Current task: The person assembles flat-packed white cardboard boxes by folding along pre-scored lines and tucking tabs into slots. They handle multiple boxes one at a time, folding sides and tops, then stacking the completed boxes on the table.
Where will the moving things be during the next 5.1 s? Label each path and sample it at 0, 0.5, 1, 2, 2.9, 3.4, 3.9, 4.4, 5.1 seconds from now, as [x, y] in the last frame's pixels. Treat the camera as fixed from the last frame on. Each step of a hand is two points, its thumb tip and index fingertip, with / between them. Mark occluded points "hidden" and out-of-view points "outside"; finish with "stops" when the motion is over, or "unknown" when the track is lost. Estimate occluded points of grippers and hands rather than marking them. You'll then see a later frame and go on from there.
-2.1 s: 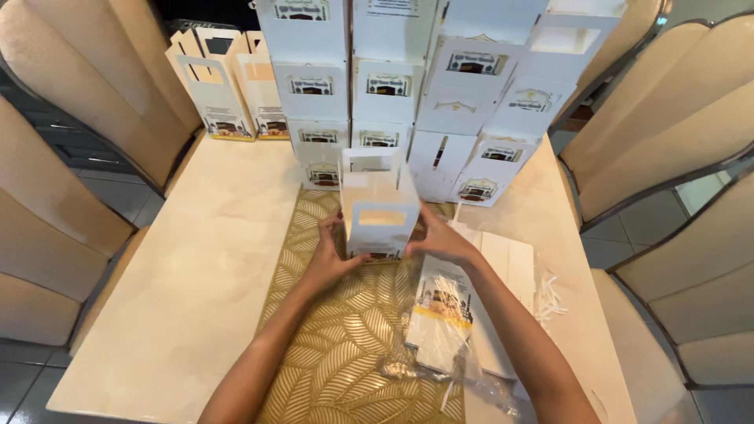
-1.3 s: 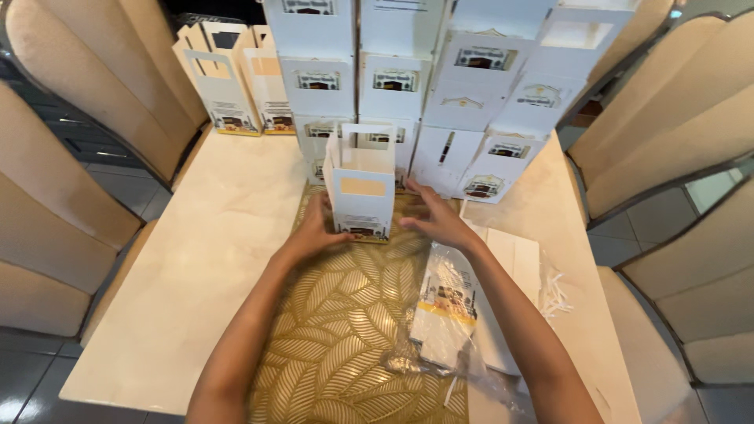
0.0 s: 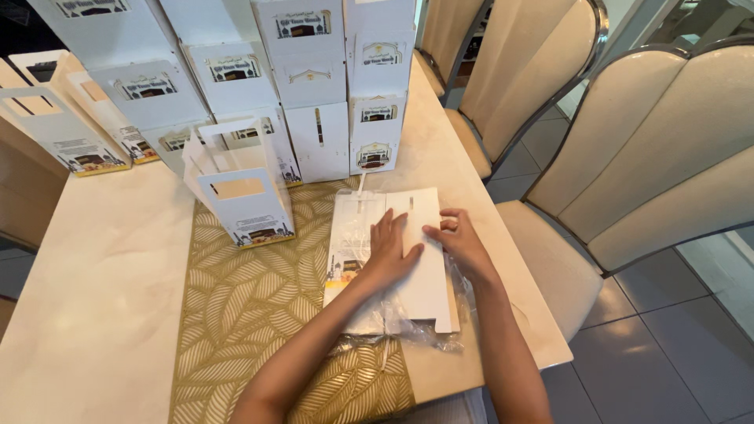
flat-packed white cardboard gift box: [418, 253] [464, 210] [432, 207] [452, 227] [383, 228] [396, 203] [395, 171] [412, 173] [389, 155]
left hand: [422, 249]/[403, 214] [428, 234]/[405, 186] [412, 222]/[419, 228] [437, 239]/[387, 169] [373, 214]/[392, 155] [389, 185]/[377, 148] [341, 165]/[333, 161] [403, 227]/[362, 160] [340, 158]/[290, 131]
right hand: [427, 230]/[440, 217] [502, 202]/[497, 185] [451, 207]/[452, 202] [446, 233]/[437, 217] [382, 215]/[395, 167] [391, 197]/[407, 194] [450, 166]/[456, 175] [469, 162]/[472, 174] [461, 163]/[463, 152]

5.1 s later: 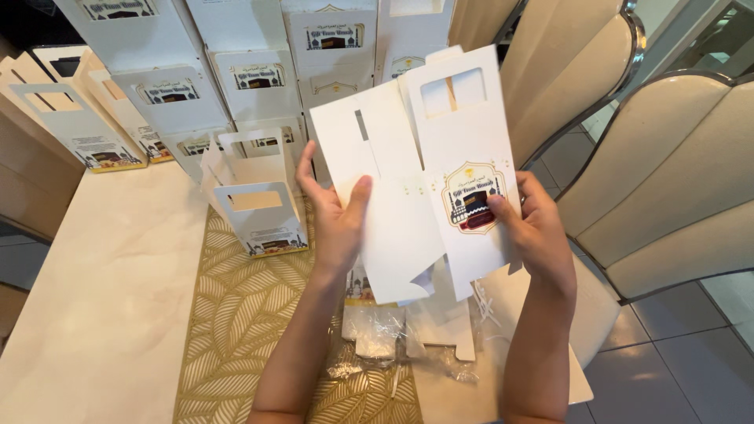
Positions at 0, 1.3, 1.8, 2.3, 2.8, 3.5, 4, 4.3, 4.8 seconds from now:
flat-packed white cardboard gift box: [418, 183] [462, 209] [460, 238] [445, 243] [402, 209] [419, 239] [422, 251] [417, 250] [415, 249]
left hand: [365, 180]/[314, 148] [444, 280]/[447, 215] [442, 256]/[449, 221] [422, 284]/[389, 198] [370, 235]/[381, 200] [380, 268]/[394, 225] [388, 261]/[391, 178] [370, 262]/[396, 179] [367, 231]/[406, 213]
right hand: [490, 192]/[491, 179] [553, 209]/[548, 222] [537, 215]/[541, 238] [593, 215]/[564, 214] [470, 298]/[497, 169] [477, 309]/[509, 196] [466, 320]/[452, 236] [454, 309]/[454, 225] [459, 258]/[463, 260]

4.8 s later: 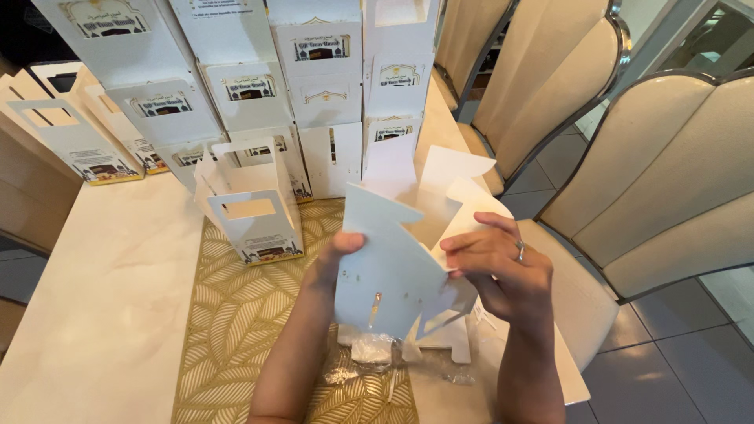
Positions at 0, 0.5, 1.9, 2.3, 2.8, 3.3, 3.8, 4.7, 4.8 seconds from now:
flat-packed white cardboard gift box: [406, 253] [397, 277] [391, 278] [395, 310] [399, 301] [420, 266] [446, 230] [442, 217] [443, 218]
left hand: [358, 237]/[399, 219] [351, 243]/[389, 195] [341, 243]/[383, 189] [376, 301]/[419, 215] [341, 226]/[395, 194] [359, 201]/[357, 162] [445, 300]/[419, 191] [435, 281]/[419, 209] [437, 283]/[425, 211]
right hand: [448, 262]/[452, 263] [457, 267]/[464, 265] [455, 282]/[454, 264] [436, 367]/[404, 286] [497, 239]/[507, 181] [499, 218]/[507, 218] [497, 215]/[518, 221] [444, 250]/[456, 247] [442, 249]/[449, 252]

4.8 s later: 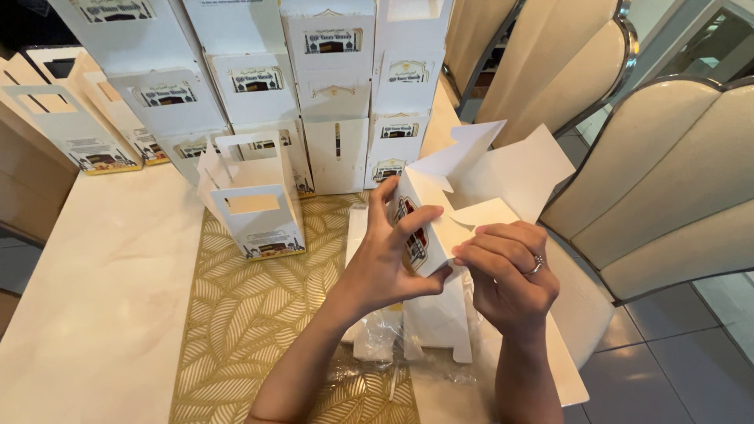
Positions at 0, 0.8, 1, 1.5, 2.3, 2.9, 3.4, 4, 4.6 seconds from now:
flat-packed white cardboard gift box: [454, 218] [445, 217] [433, 247] [441, 258] [432, 290] [433, 294] [446, 237] stops
left hand: [445, 283]/[436, 210] [420, 272]/[405, 200] [389, 276]/[393, 200] [392, 202]/[403, 183] [387, 234]/[424, 220] [378, 246]/[419, 200] [423, 297]/[418, 207] [438, 299]/[450, 245] [433, 304]/[466, 255]
right hand: [452, 249]/[461, 252] [487, 233]/[495, 242] [605, 279]/[607, 234] [513, 232]/[510, 170] [485, 244]/[488, 239] [489, 244]/[493, 234] [515, 298]/[489, 270] [486, 252]/[492, 243] [480, 270]/[507, 230]

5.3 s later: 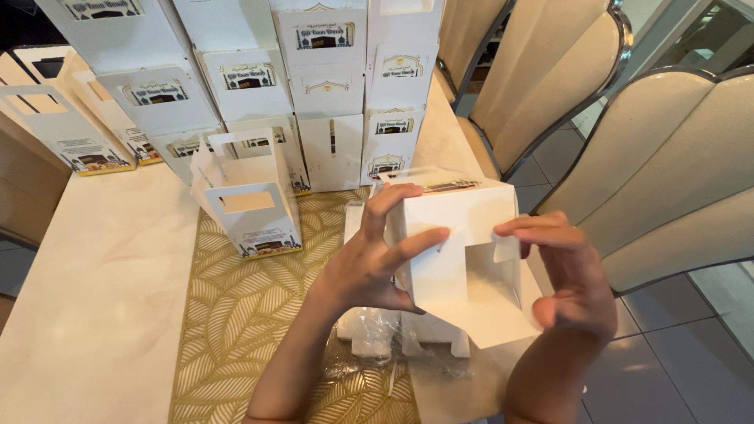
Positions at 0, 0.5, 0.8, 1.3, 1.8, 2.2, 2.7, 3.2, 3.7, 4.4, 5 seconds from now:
flat-packed white cardboard gift box: [457, 245] [450, 243] [445, 240] [448, 245] [439, 238] [437, 240] [444, 243] [443, 243] [413, 202] [400, 172] [397, 172]
left hand: [433, 302]/[442, 233] [422, 297]/[440, 230] [418, 300]/[447, 236] [414, 301]/[429, 220] [412, 305]/[409, 213] [406, 302]/[405, 207] [412, 305]/[422, 221] [420, 313]/[432, 228] [420, 278]/[441, 228] [425, 235]/[436, 226] [424, 227]/[436, 229]
right hand: [539, 314]/[525, 230] [501, 247]/[493, 224] [492, 224]/[499, 217] [503, 289]/[511, 235] [499, 288]/[521, 228] [502, 278]/[471, 236] [469, 247]/[469, 229] [461, 250]/[474, 225] [500, 272]/[492, 236] [458, 229]/[456, 230] [452, 222]/[468, 221]

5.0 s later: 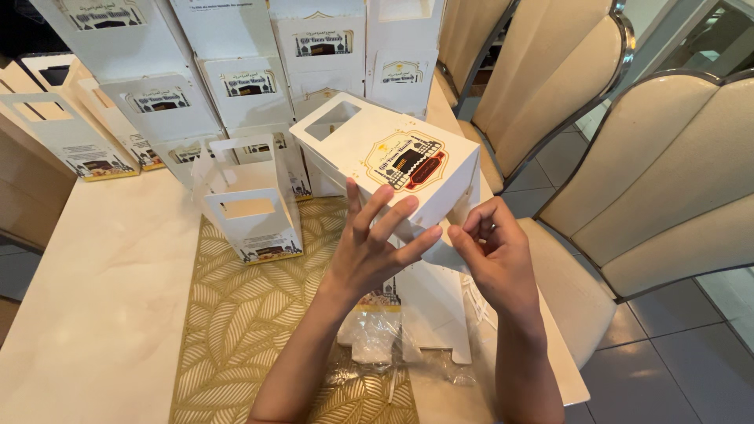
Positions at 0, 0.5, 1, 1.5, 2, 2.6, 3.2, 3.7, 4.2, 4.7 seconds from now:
flat-packed white cardboard gift box: [398, 177] [396, 189] [426, 229] [423, 237] [430, 246] [431, 240] [431, 239] [443, 238] [446, 244] [445, 245]
left hand: [425, 232]/[437, 233] [427, 256]/[421, 216] [436, 281]/[416, 204] [441, 268]/[405, 187] [435, 275]/[419, 204] [428, 255]/[409, 202] [414, 251]/[401, 199] [427, 295]/[444, 214] [428, 300]/[454, 230] [429, 302]/[454, 234]
right hand: [453, 226]/[469, 225] [455, 229]/[463, 223] [466, 222]/[486, 215] [435, 245]/[441, 245] [436, 252]/[447, 246] [441, 238]/[453, 233] [468, 230]/[485, 225] [470, 219]/[475, 210] [464, 227]/[471, 221] [468, 233]/[474, 227]

